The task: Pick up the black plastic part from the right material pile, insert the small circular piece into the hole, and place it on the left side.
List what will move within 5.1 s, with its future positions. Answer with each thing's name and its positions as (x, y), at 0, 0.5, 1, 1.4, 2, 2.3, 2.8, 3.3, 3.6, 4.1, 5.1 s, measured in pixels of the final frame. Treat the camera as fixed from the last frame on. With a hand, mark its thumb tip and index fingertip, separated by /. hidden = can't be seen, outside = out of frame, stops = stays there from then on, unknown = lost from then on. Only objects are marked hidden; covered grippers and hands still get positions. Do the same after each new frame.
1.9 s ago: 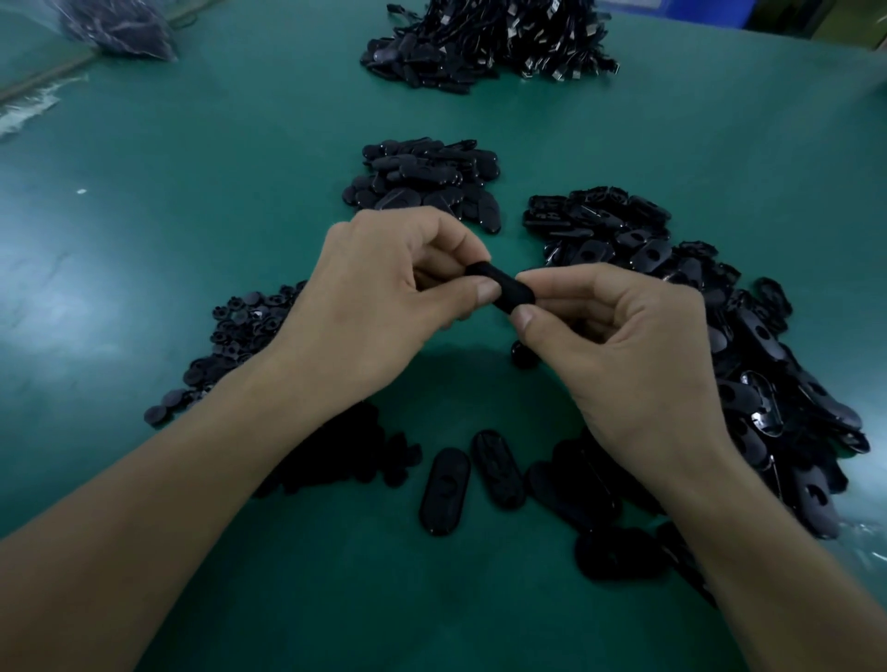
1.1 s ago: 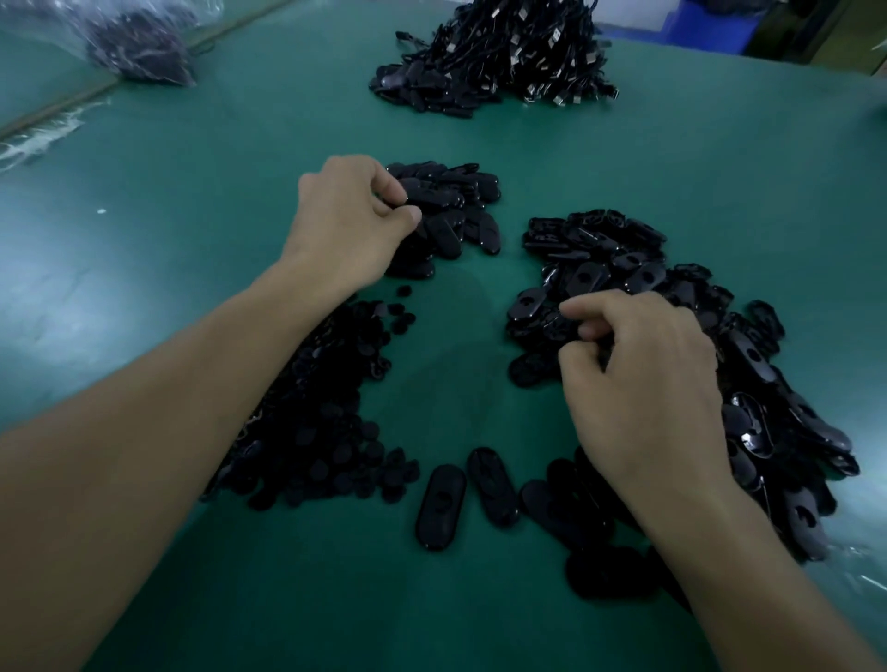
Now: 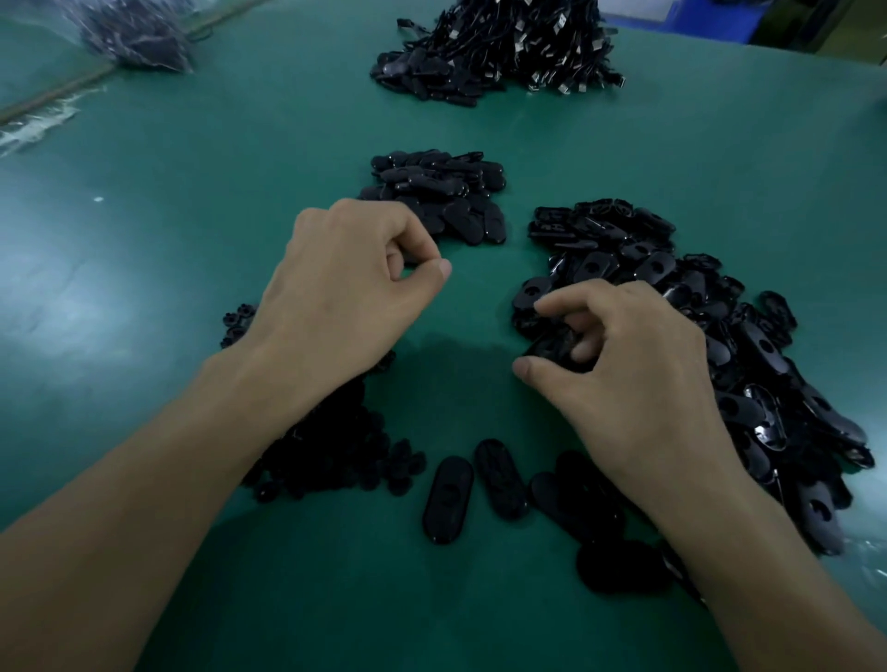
black oval plastic shell: (554, 348) (514, 308) (417, 233) (411, 227) (461, 258) (480, 282) (509, 274) (513, 288) (519, 296) (502, 328) (513, 300)
small black round button: hidden hidden hidden (395, 366) (510, 324) (541, 294) (556, 281) (522, 299) (524, 306) hidden hidden
left hand: (445, 260)/(432, 278) (526, 284)/(496, 328) (418, 229)/(415, 219) (415, 237)/(403, 221) (458, 262)/(457, 246) (477, 292)/(481, 267) (494, 290)/(502, 263) (501, 308)/(508, 275) (508, 321)/(516, 288) (498, 346)/(526, 324) (508, 315)/(512, 295)
right hand: (510, 361)/(529, 310) (491, 334)/(522, 324) (413, 378)/(397, 328) (388, 356)/(381, 346) (508, 326)/(509, 328) (529, 301)/(543, 279) (541, 296)/(546, 267) (526, 305)/(577, 293) (523, 309)/(571, 303) (517, 340)/(557, 352) (518, 313)/(521, 306)

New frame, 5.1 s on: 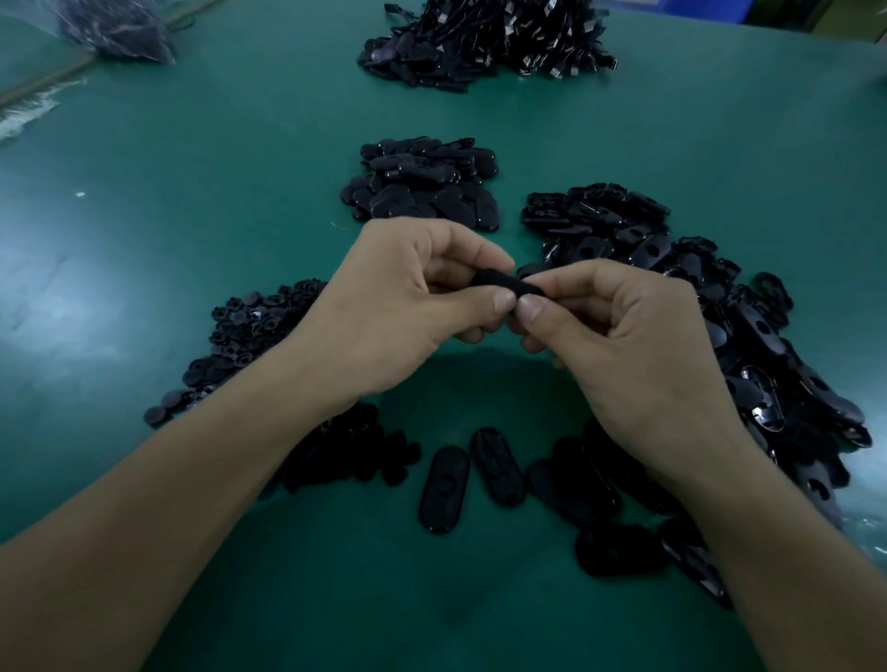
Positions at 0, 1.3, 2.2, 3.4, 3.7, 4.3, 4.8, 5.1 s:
black oval plastic shell: (507, 285) (491, 292) (452, 198) hidden hidden hidden hidden hidden
black oval plastic shell: hidden hidden (529, 280) (503, 223) (380, 200) (413, 219) (461, 252) (462, 248)
small black round button: hidden hidden hidden hidden hidden (406, 384) (463, 357) (494, 343)
left hand: (503, 302)/(506, 281) (481, 293)/(490, 287) (471, 194)/(460, 178) (516, 211)/(510, 221) (385, 188)/(381, 195) (404, 213)/(400, 207) (461, 269)/(446, 231) (452, 264)/(451, 232)
right hand: (513, 298)/(516, 292) (519, 313)/(506, 279) (492, 356)/(504, 375) (486, 354)/(487, 364) (459, 366)/(451, 337) (402, 401)/(384, 371) (476, 352)/(469, 357) (507, 334)/(491, 342)

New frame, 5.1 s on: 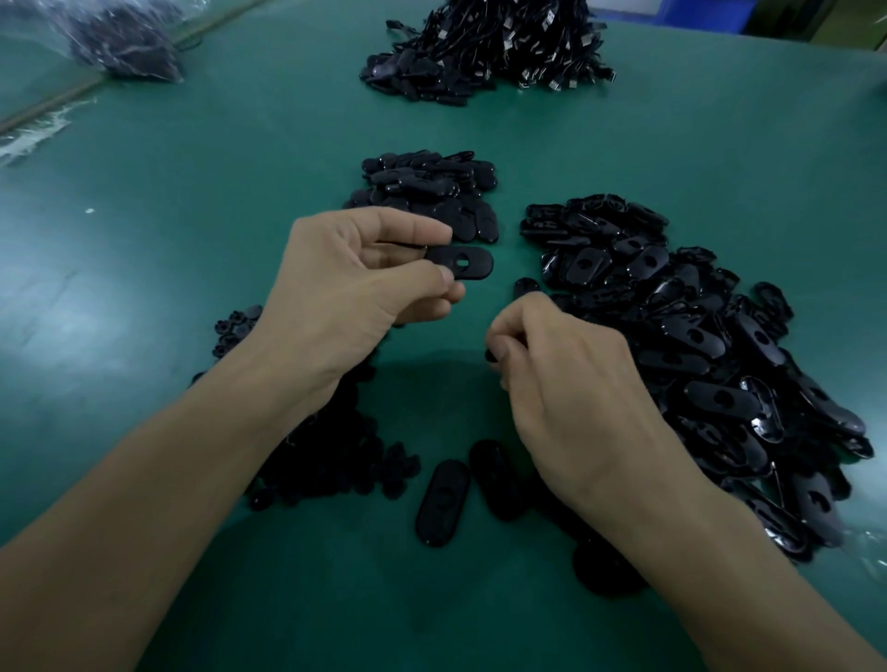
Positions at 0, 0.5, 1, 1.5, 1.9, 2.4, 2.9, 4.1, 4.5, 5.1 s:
black oval plastic shell: (459, 262) (480, 272) (499, 289) (503, 299) (499, 322) (485, 309) (498, 300) (486, 319) (415, 205) hidden
small black round button: (492, 355) (518, 294) (509, 299) (508, 298) hidden hidden hidden hidden hidden hidden
left hand: (450, 276)/(449, 246) (468, 286)/(472, 255) (486, 309)/(496, 275) (505, 320)/(512, 284) (500, 338)/(520, 308) (490, 320)/(501, 300) (491, 309)/(494, 283) (487, 324)/(491, 310) (416, 205)/(411, 186) (472, 199)/(465, 196)
right hand: (505, 345)/(489, 354) (517, 304)/(524, 281) (509, 303)/(514, 296) (506, 304)/(516, 296) (511, 318)/(534, 327) (514, 319)/(513, 314) (500, 314)/(508, 295) (507, 330)/(495, 310) (495, 341)/(492, 355) (473, 371)/(480, 386)

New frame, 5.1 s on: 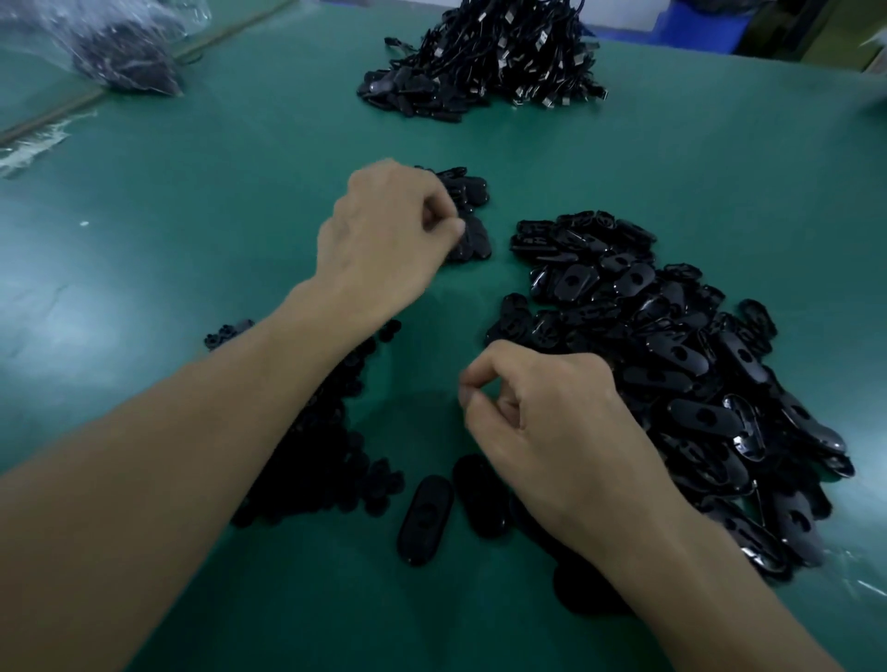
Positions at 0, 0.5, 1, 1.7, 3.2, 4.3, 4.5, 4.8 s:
black oval plastic shell: (507, 330) (512, 320) (403, 253) (433, 284) (436, 281) (464, 316) (473, 314) (458, 306)
small black round button: hidden hidden hidden (367, 382) (489, 344) (514, 311) (520, 305) (531, 293)
left hand: (462, 217)/(456, 214) (525, 334)/(512, 299) (420, 250)/(415, 241) (449, 281)/(441, 248) (447, 275)/(452, 252) (510, 358)/(490, 306) (495, 341)/(495, 293) (490, 310)/(462, 255)
right hand: (461, 388)/(467, 403) (462, 390)/(467, 397) (450, 393)/(459, 406) (393, 410)/(354, 355) (491, 335)/(473, 315) (500, 328)/(494, 320) (515, 314)/(513, 299) (539, 312)/(523, 277)

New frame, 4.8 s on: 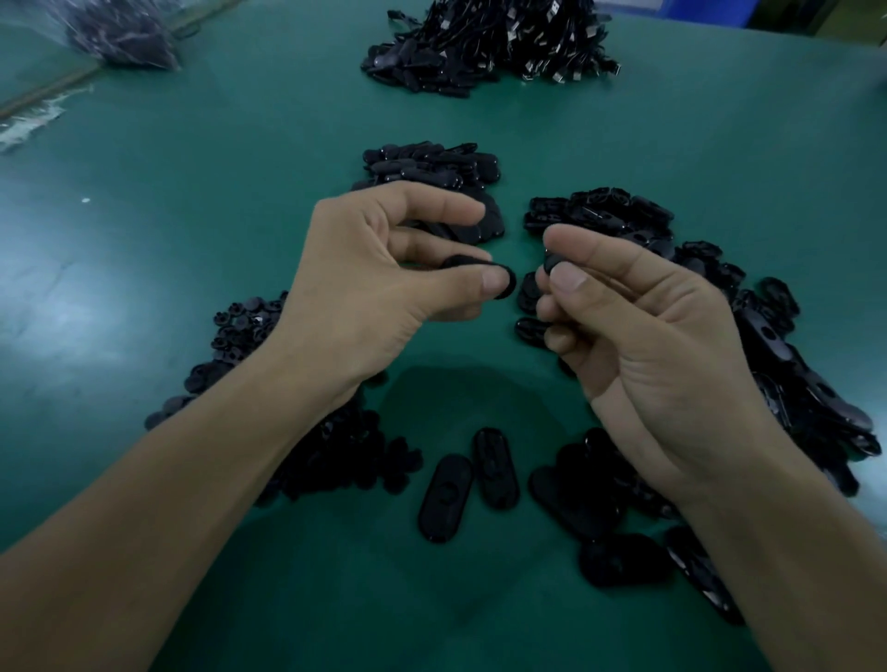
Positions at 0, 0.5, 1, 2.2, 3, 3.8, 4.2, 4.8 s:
black oval plastic shell: (481, 274) (488, 281) (503, 294) (480, 307) (504, 321) (484, 326) (501, 299) (505, 305)
small black round button: (553, 263) (519, 300) (529, 301) (523, 323) (514, 327) hidden hidden hidden
left hand: (510, 282)/(479, 226) (494, 284)/(493, 267) (483, 300)/(505, 278) (499, 316)/(483, 303) (499, 338)/(512, 314) (504, 337)/(504, 320) (495, 319)/(502, 302) (503, 323)/(513, 295)
right hand: (562, 283)/(544, 248) (518, 302)/(511, 297) (541, 293)/(590, 299) (524, 305)/(557, 308) (518, 320)/(567, 326) (507, 334)/(547, 365) (507, 315)/(502, 286) (514, 312)/(518, 308)

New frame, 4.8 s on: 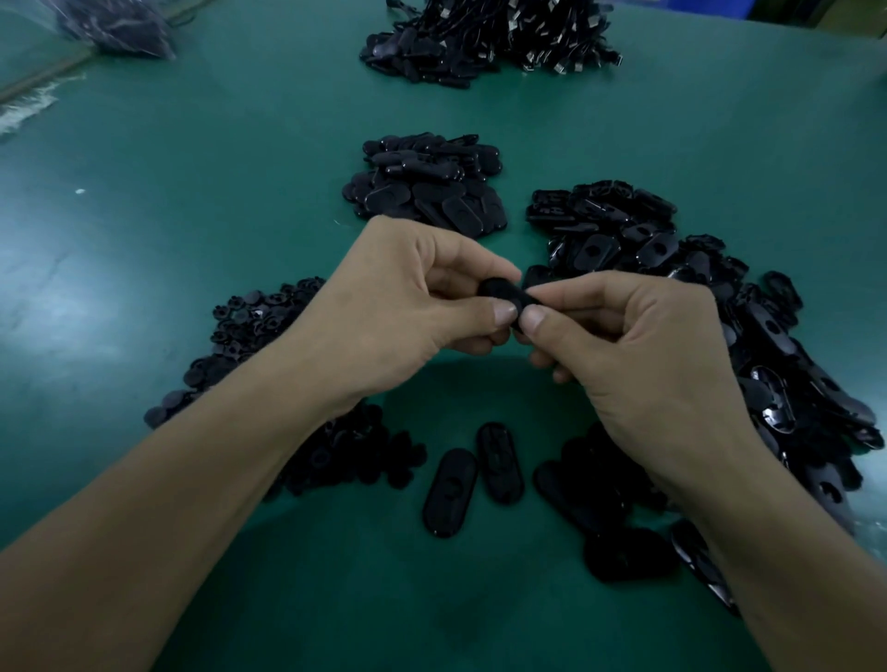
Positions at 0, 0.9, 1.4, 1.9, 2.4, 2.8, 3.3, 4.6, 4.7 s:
black oval plastic shell: (510, 299) (415, 206) (411, 205) hidden hidden hidden hidden hidden hidden
black oval plastic shell: hidden (550, 329) (553, 340) (557, 343) (565, 279) (550, 274) (533, 264) stops
left hand: (508, 318)/(519, 289) (404, 206)/(395, 184) (406, 195)/(405, 186) (490, 210)/(482, 214) (517, 311)/(519, 275) (533, 332)/(532, 283) (505, 289)/(507, 262) (509, 266)/(503, 245) (510, 253)/(504, 255)
right hand: (519, 306)/(524, 302) (604, 292)/(582, 252) (522, 333)/(527, 310) (517, 345)/(521, 303) (552, 274)/(579, 253) (553, 267)/(568, 241) (560, 268)/(570, 246) (568, 270)/(544, 275) (559, 273)/(546, 273)

